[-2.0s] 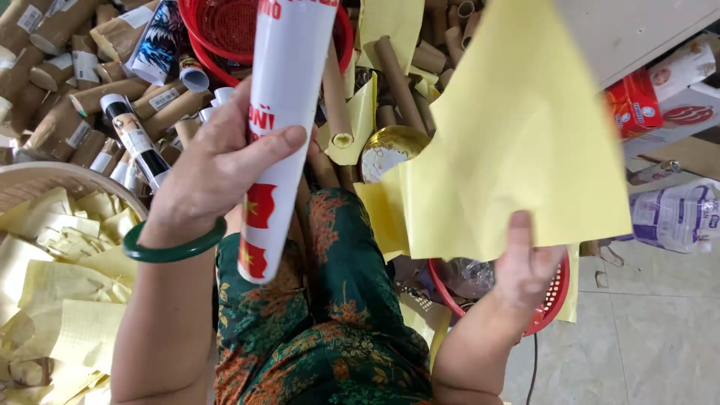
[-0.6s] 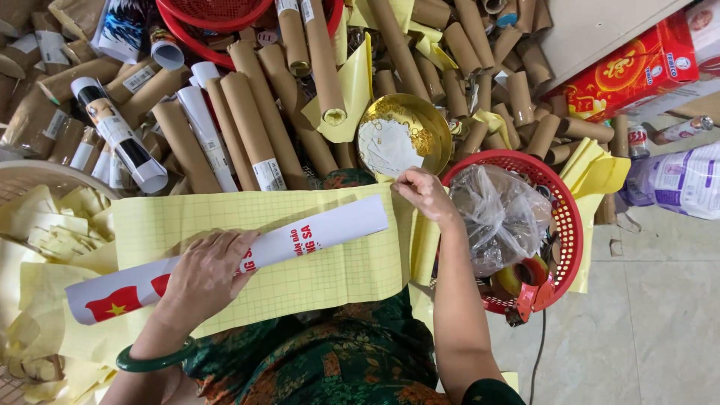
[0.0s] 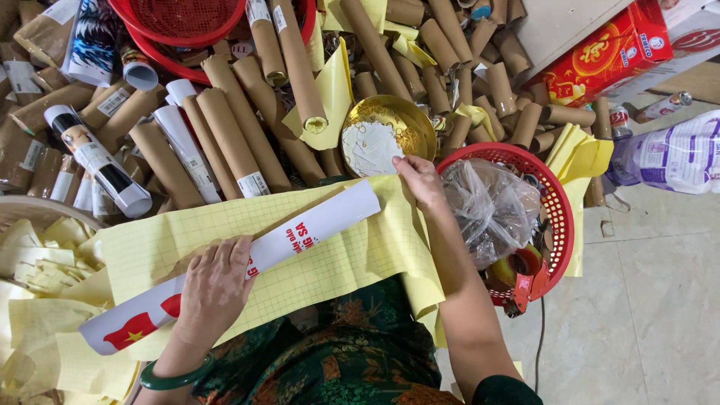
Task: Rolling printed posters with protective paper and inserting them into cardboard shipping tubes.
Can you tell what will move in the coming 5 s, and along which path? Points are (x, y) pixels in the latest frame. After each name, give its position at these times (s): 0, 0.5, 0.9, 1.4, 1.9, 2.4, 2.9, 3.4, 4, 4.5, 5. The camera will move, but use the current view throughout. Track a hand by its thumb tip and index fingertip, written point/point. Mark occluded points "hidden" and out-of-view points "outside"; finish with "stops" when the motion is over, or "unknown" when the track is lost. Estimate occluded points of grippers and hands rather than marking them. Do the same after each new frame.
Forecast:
rolled white poster with red print: (234, 267) (230, 267) (231, 264) (263, 274) (279, 265) (283, 264) (275, 269) (280, 264) (289, 263) (284, 272) (306, 263)
large yellow gridded wrapping sheet: (264, 259) (282, 261) (262, 261) (281, 265) (279, 264) (267, 263) (270, 259) (279, 253) (274, 240) (278, 242) (283, 231)
smaller torn yellow paper piece: hidden hidden hidden hidden hidden (462, 300) (498, 171) (365, 179) stops
left hand: (253, 277)/(246, 234) (254, 279)/(247, 241) (248, 278)/(240, 239) (277, 285)/(279, 242) (291, 270)/(290, 235) (291, 265)/(292, 236) (286, 267)/(293, 238) (291, 263)/(297, 232) (327, 286)/(309, 232) (296, 276)/(297, 235) (335, 289)/(299, 237)
right hand: (394, 161)/(396, 172) (398, 171)/(397, 175) (393, 189)/(391, 193) (428, 219)/(418, 212) (428, 233)/(426, 226) (462, 283)/(466, 279) (517, 115)/(535, 99) (397, 197)/(387, 195) (393, 158)/(395, 154) (368, 213)/(371, 185) (358, 268)/(350, 262)

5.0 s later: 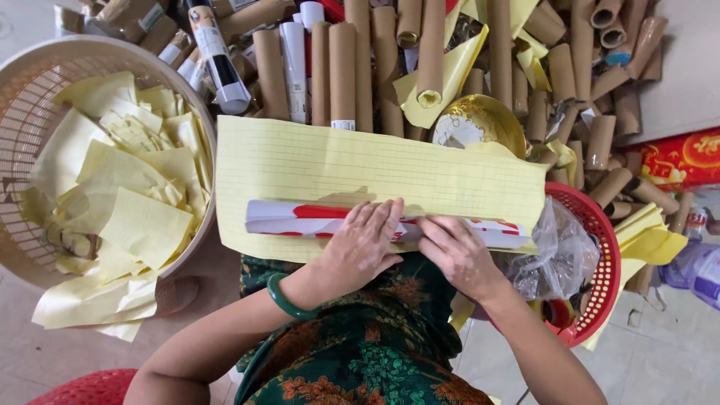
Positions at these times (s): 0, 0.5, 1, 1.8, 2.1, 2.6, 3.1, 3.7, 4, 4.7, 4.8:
rolled white poster with red print: (385, 225) (389, 216) (385, 218) (386, 193) (484, 216) hidden hidden hidden hidden hidden hidden
large yellow gridded wrapping sheet: (377, 186) (386, 179) (364, 181) (364, 178) (353, 190) (354, 201) (343, 192) (296, 49) (317, 46) (331, 71) (326, 72)
left hand: (402, 260)/(395, 197) (247, 173)/(223, 143) (218, 173)/(204, 140) (346, 211)/(362, 177) (338, 212)/(347, 190) (355, 238)/(337, 187) (377, 222)/(384, 223) (350, 118)/(351, 100) (348, 103)/(352, 76) (347, 91)/(342, 67) (338, 85)/(340, 61)
right hand: (431, 251)/(426, 242) (429, 240)/(426, 235) (427, 239)/(424, 234) (421, 216)/(427, 200) (409, 241)/(411, 203) (408, 239)/(407, 195) (397, 225)/(398, 191) (347, 162)/(366, 125) (348, 140)/(358, 101) (343, 179)/(350, 140) (350, 179)/(348, 152)

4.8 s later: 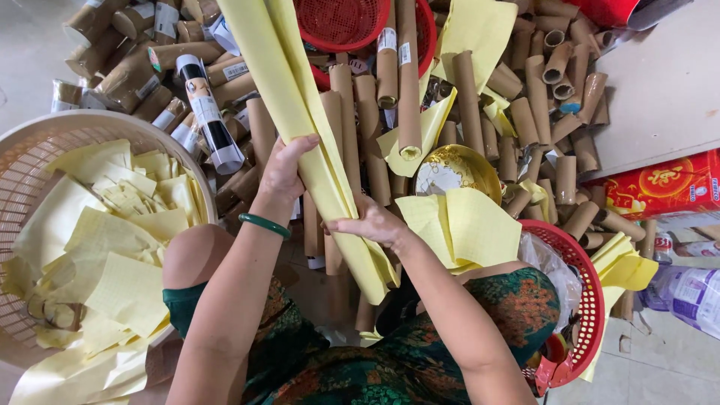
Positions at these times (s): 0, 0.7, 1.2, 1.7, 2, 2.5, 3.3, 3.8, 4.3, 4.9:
large yellow gridded wrapping sheet: (304, 129) (299, 126) (303, 151) (298, 159) (331, 156) (326, 161) (279, 122) (319, 156) (316, 150) (310, 171)
left hand: (315, 140)/(316, 119) (302, 129)/(297, 104) (282, 118)/(286, 97) (267, 102)/(281, 97) (352, 159)/(349, 152) (328, 146)/(330, 138) (323, 136)/(305, 131) (323, 137)/(325, 133) (336, 146)/(327, 136) (283, 122)/(297, 127)
right hand: (333, 224)/(329, 197) (369, 222)/(371, 189) (369, 266)/(347, 252) (358, 274)/(350, 241) (344, 249)/(348, 221) (342, 246)/(340, 218) (336, 234)/(350, 192) (341, 233)/(334, 214) (336, 233)/(336, 191) (369, 217)/(343, 177)

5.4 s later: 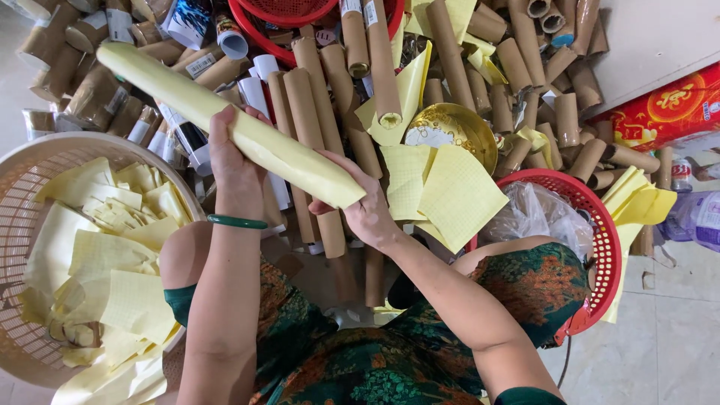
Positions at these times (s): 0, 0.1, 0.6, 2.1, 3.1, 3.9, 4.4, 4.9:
large yellow gridded wrapping sheet: (234, 126) (223, 125) (242, 145) (169, 139) (300, 167) (336, 276) (311, 267) (315, 284)
cardboard tube with white label: (314, 152) (314, 152) (314, 152) (358, 149) (324, 255) (309, 272) (303, 276) (303, 279)
left hand: (229, 107)/(238, 111) (224, 107)/(230, 111) (240, 120)/(247, 123) (156, 111)/(148, 103) (348, 226)/(339, 174) (337, 280)/(321, 242) (332, 282)/(313, 248) (342, 291)/(317, 251)
right hand: (331, 183)/(317, 155) (328, 181)/(321, 146) (339, 184)/(342, 178) (350, 214)/(352, 173) (317, 275)/(311, 240) (337, 290)/(329, 213) (321, 310)/(290, 291) (330, 306)/(318, 281)

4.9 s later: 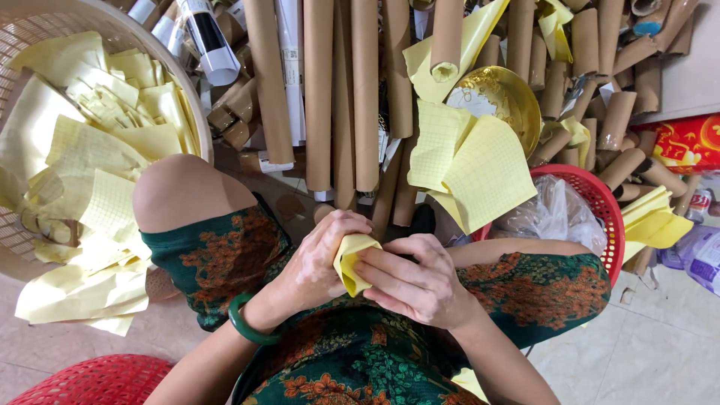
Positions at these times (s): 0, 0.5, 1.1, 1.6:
large yellow gridded wrapping sheet: (354, 262) (356, 242) (361, 243) (371, 182)
cardboard tube with white label: (350, 259) (355, 249) (359, 248) (362, 197)
left hand: (377, 275)/(366, 228) (376, 274)/(370, 220) (372, 273)/(370, 216) (373, 222)/(355, 174)
right hand: (366, 290)/(362, 263) (340, 292)/(364, 263) (360, 279)/(364, 251) (360, 221)/(373, 199)

